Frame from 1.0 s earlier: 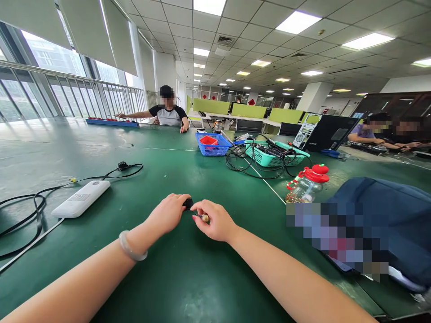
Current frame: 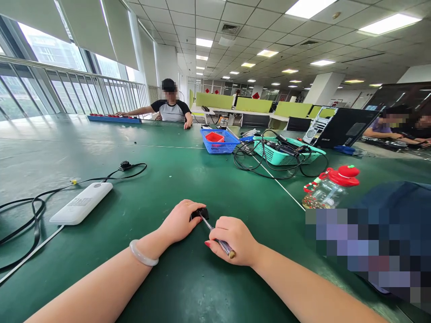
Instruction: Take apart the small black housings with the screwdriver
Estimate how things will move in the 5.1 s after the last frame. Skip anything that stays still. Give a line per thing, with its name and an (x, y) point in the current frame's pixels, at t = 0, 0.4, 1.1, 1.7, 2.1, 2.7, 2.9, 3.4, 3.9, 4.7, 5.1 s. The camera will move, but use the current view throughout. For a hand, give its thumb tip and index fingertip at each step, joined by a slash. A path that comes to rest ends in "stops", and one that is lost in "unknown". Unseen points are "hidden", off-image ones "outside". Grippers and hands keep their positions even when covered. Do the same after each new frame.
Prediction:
slim screwdriver: (220, 240) (220, 242) (219, 241) (222, 239) (221, 233) (219, 236) (223, 226) (229, 217) (233, 220) (229, 239) (228, 225)
small black inner component: hidden hidden hidden hidden hidden hidden (205, 205) (223, 209) stops
left hand: (200, 217)/(207, 207) (201, 217)/(206, 207) (201, 218)/(207, 208) (201, 218)/(204, 207) (201, 218)/(204, 207) (200, 219)/(204, 207) (202, 219)/(205, 202) (205, 227)/(207, 212) stops
right hand: (208, 241)/(215, 245) (209, 240)/(217, 247) (207, 243)/(212, 245) (212, 235)/(214, 241) (212, 232)/(211, 236) (211, 235)/(210, 239) (216, 225)/(215, 229) (221, 208)/(222, 222) (226, 209)/(227, 226) (218, 235)/(222, 246) (222, 216)/(224, 231)

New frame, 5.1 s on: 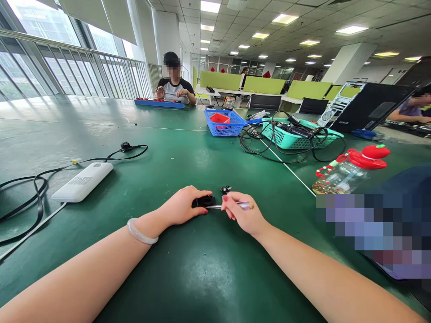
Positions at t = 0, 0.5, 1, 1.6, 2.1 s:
slim screwdriver: (231, 206) (237, 205) (244, 195) (244, 189) (243, 184)
small black inner component: (226, 189) (226, 189) (226, 189) (221, 193) (218, 201)
left hand: (207, 210)/(213, 193) (207, 209)/(214, 193) (202, 193)/(205, 180) (207, 200)/(209, 189) (218, 213)/(220, 186)
right hand: (224, 196)/(226, 212) (228, 193)/(230, 212) (239, 187)/(236, 201) (239, 178)/(239, 194) (245, 170)/(244, 184)

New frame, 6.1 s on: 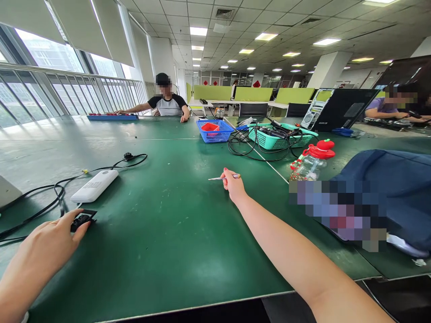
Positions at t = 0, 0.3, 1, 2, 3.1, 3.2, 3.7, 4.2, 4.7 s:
slim screwdriver: (225, 178) (225, 178) (219, 194) (209, 211) (222, 187) (220, 189) (218, 197) (217, 194) (209, 200)
small black housing: hidden (81, 221) (196, 194) stops
right hand: (223, 167)/(222, 179) (222, 167)/(222, 179) (208, 190)/(214, 200) (196, 210)/(206, 213) (217, 176)/(218, 192) (212, 180)/(216, 196) (207, 191)/(216, 205) (206, 188)/(212, 202) (199, 199)/(204, 207)

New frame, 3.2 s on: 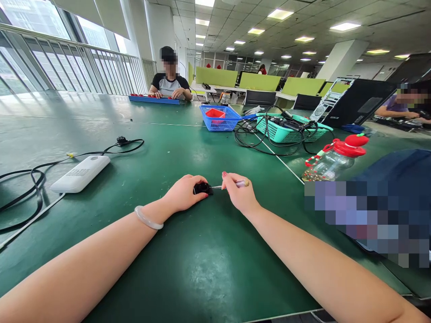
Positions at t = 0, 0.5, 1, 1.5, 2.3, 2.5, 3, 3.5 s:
slim screwdriver: (231, 186) (229, 196) (227, 191) (218, 197) (236, 176) (229, 179) (243, 173) (253, 170)
left hand: (207, 194)/(208, 186) (207, 194)/(208, 184) (206, 195)/(208, 184) (204, 194)/(208, 183) (195, 180)/(205, 170) (190, 182)/(196, 175) (213, 195)/(214, 182) (208, 189)/(207, 177)
right hand: (222, 174)/(225, 193) (217, 187)/(226, 204) (216, 183)/(220, 200) (206, 196)/(210, 205) (230, 169)/(227, 181) (221, 175)/(220, 181) (245, 161)/(238, 175) (254, 158)/(245, 172)

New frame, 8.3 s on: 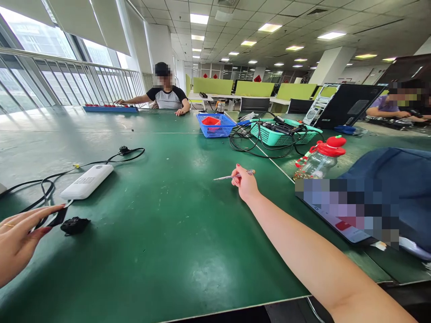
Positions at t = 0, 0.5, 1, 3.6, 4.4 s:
slim screwdriver: (234, 176) (234, 176) (234, 177) (231, 178) (222, 193)
small black housing: (75, 226) (85, 221) (83, 221) hidden (201, 192)
right hand: (236, 163)/(235, 176) (236, 163)/(234, 177) (235, 164)/(234, 177) (231, 165)/(231, 179) (215, 187)/(216, 200)

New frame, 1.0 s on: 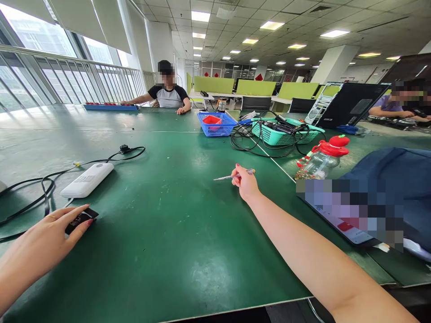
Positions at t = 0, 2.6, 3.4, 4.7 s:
slim screwdriver: (234, 176) (232, 177) (222, 193) (214, 206)
small black housing: (82, 221) hidden (201, 191) (199, 189)
right hand: (235, 163)/(234, 176) (231, 165)/(231, 179) (215, 187)/(216, 199) (203, 201)/(210, 207)

